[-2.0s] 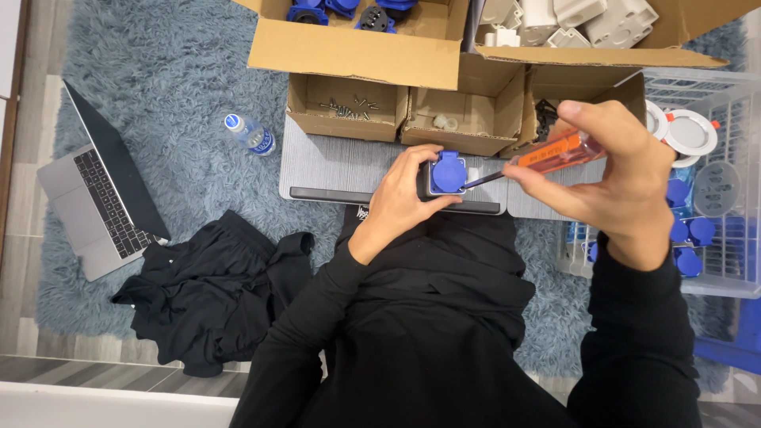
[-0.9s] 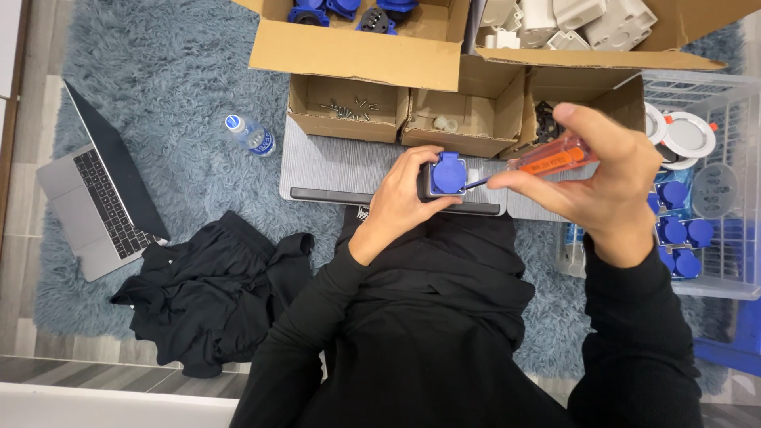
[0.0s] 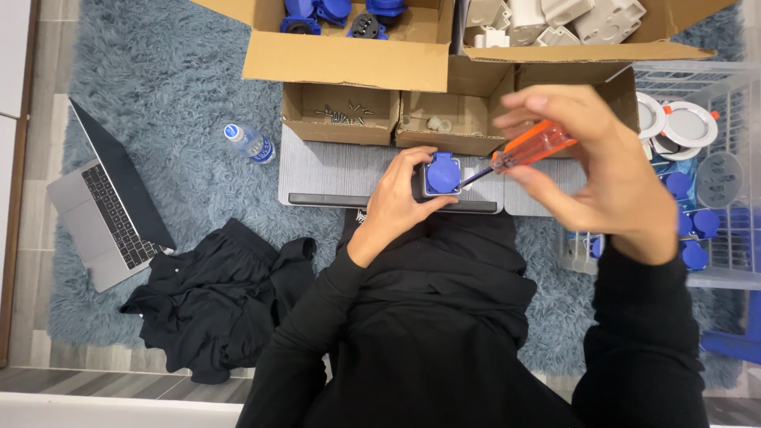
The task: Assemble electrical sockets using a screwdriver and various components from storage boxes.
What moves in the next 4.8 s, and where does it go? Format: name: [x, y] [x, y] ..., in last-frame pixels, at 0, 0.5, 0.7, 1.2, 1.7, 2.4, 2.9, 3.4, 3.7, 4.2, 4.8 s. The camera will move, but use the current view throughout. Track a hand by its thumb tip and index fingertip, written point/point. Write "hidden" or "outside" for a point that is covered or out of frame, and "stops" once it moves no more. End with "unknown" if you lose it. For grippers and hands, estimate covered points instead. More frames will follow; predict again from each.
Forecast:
orange-handled screwdriver: [521, 150] [520, 150] [553, 157] [430, 109] [409, 104] [529, 145] [532, 198] [529, 206] [525, 208] [526, 208] [546, 215]
small metal screw: hidden hidden hidden hidden hidden [394, 107] [411, 183] [406, 200] [404, 196] [405, 199] [414, 234]
left hand: [455, 201]/[430, 162] [456, 202]/[430, 162] [455, 201]/[430, 162] [445, 201]/[437, 158] [460, 202]/[428, 152] [389, 164]/[377, 140] [409, 186]/[415, 177] [404, 203]/[407, 192] [398, 197]/[404, 190] [393, 199]/[400, 190] [378, 411]/[520, 393]
right hand: [513, 168]/[529, 103] [493, 163]/[540, 98] [530, 155]/[602, 100] [426, 121]/[463, 101] [405, 116]/[427, 100] [556, 155]/[608, 153] [567, 206]/[603, 201] [566, 211]/[597, 200] [560, 214]/[594, 202] [558, 211]/[600, 205] [591, 217]/[616, 197]

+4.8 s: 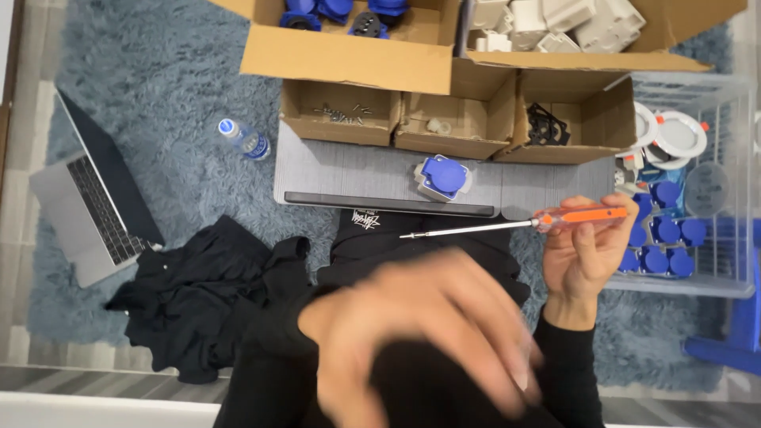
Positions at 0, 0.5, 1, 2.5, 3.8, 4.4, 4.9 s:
orange-handled screwdriver: [537, 221] [539, 219] [555, 215] [549, 170] [533, 169] [534, 166] [525, 174]
small metal screw: [405, 237] [414, 230] [424, 213] [448, 193] [457, 194] [448, 197] [445, 197]
left hand: outside/[509, 406] [404, 351]/[502, 339] [435, 350]/[462, 333] [447, 204]/[442, 171] stops
right hand: [581, 225]/[607, 205] [581, 221]/[603, 205] [600, 218]/[627, 201] [569, 172]/[637, 127] [519, 182]/[560, 123] [501, 176]/[570, 120] [537, 185]/[560, 122]

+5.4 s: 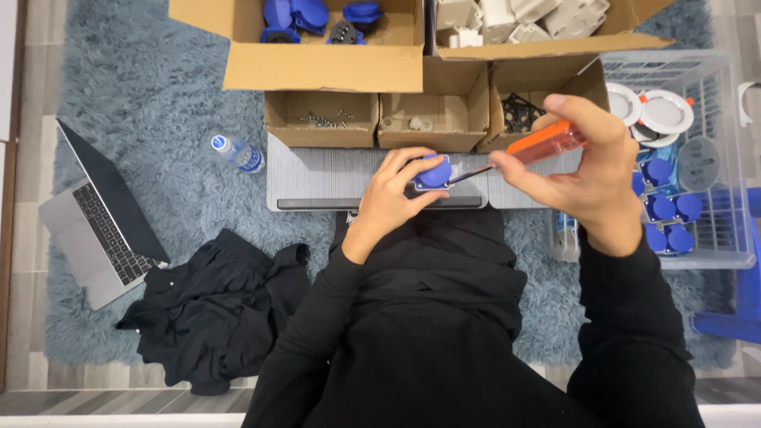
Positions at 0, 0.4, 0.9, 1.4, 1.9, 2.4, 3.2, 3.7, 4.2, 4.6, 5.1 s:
orange-handled screwdriver: [526, 151] [518, 149] [520, 149] [511, 158] [518, 160] [504, 164] [500, 167] [505, 156] [574, 169] [536, 173] [516, 177]
right hand: [495, 151]/[552, 107] [518, 167]/[550, 95] [485, 157]/[544, 106] [522, 169]/[529, 103] [475, 164]/[542, 110] [504, 175]/[517, 121] [511, 175]/[520, 118] [480, 156]/[539, 108] [608, 151]/[666, 134] [557, 177]/[591, 166] [522, 189]/[539, 172]

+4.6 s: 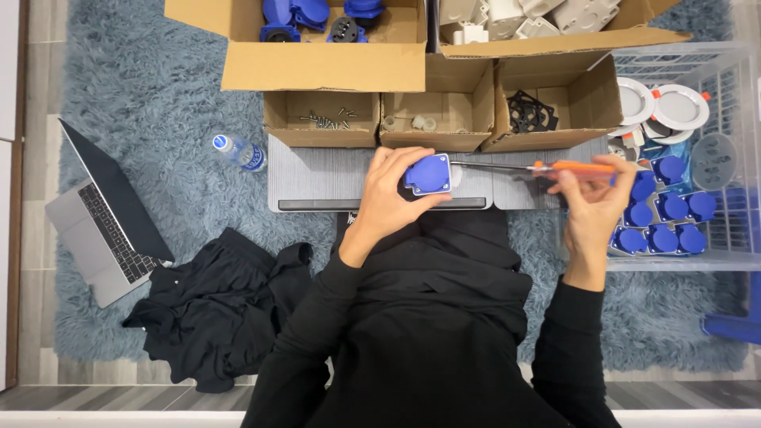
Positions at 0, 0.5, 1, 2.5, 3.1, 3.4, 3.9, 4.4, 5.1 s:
orange-handled screwdriver: [541, 169] [520, 173] [510, 165] stops
blue-lidded socket with white housing: [428, 175] [441, 176] [433, 181] [433, 182] [427, 182] [433, 183] [434, 181] [437, 182] [448, 189]
left hand: [450, 199]/[431, 153] [447, 202]/[433, 152] [439, 209]/[430, 174] [439, 209]/[428, 154] [432, 200]/[423, 156] [439, 211]/[430, 159] [436, 206]/[423, 148] [437, 202]/[424, 150] [430, 205]/[424, 164]
right hand: [562, 172]/[598, 161] [527, 184]/[544, 167] [468, 180]/[457, 155] [455, 189]/[448, 149] [447, 208]/[455, 147] [446, 199]/[453, 153] [448, 203]/[460, 149] [437, 205]/[459, 174] [432, 226]/[466, 172]

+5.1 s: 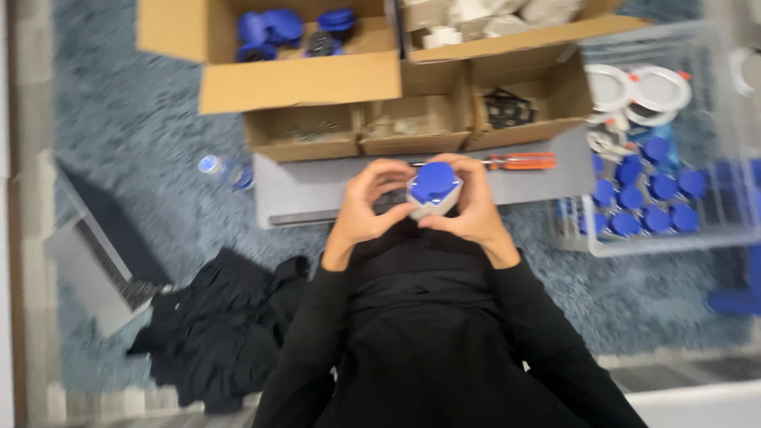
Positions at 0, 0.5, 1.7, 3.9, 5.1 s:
blue-lidded socket with white housing: [434, 189] [496, 211] [693, 141] [654, 130] [654, 130]
left hand: [417, 206]/[408, 167] [406, 191]/[392, 160] [418, 191]/[414, 175] unknown
right hand: [421, 227]/[450, 171] [478, 241]/[487, 185] [678, 144]/[700, 135] [502, 91]/[504, 80] [525, 63]/[529, 63]

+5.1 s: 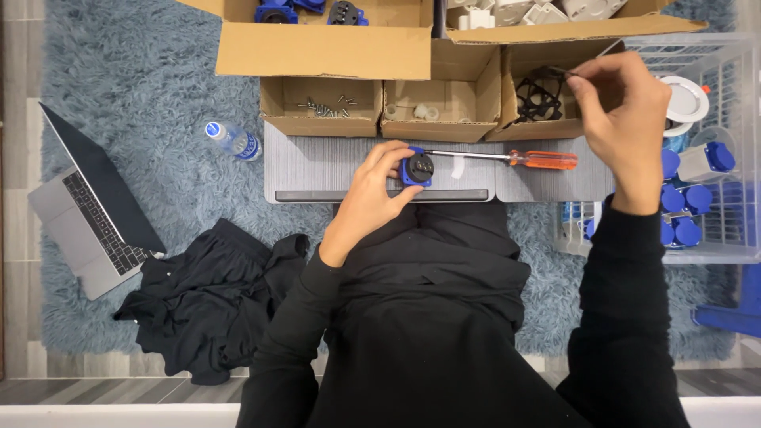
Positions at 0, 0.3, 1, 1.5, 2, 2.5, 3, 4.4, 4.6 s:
black rubber gasket: [568, 74] [552, 119] [425, 157] stops
left hand: [420, 187]/[415, 153] [420, 188]/[416, 155] [410, 179]/[418, 179] [407, 179]/[417, 180] [410, 181]/[416, 182] [413, 180]/[419, 178] [413, 185]/[413, 185] [421, 196]/[406, 174] [422, 195]/[404, 177]
right hand: [577, 75]/[583, 75] [556, 120]/[558, 125] [438, 178]/[441, 178] [439, 178]/[439, 176] [438, 179]/[437, 177] [438, 178]/[437, 176] [436, 180]/[437, 178] [442, 186]/[437, 186] [442, 187]/[436, 187]

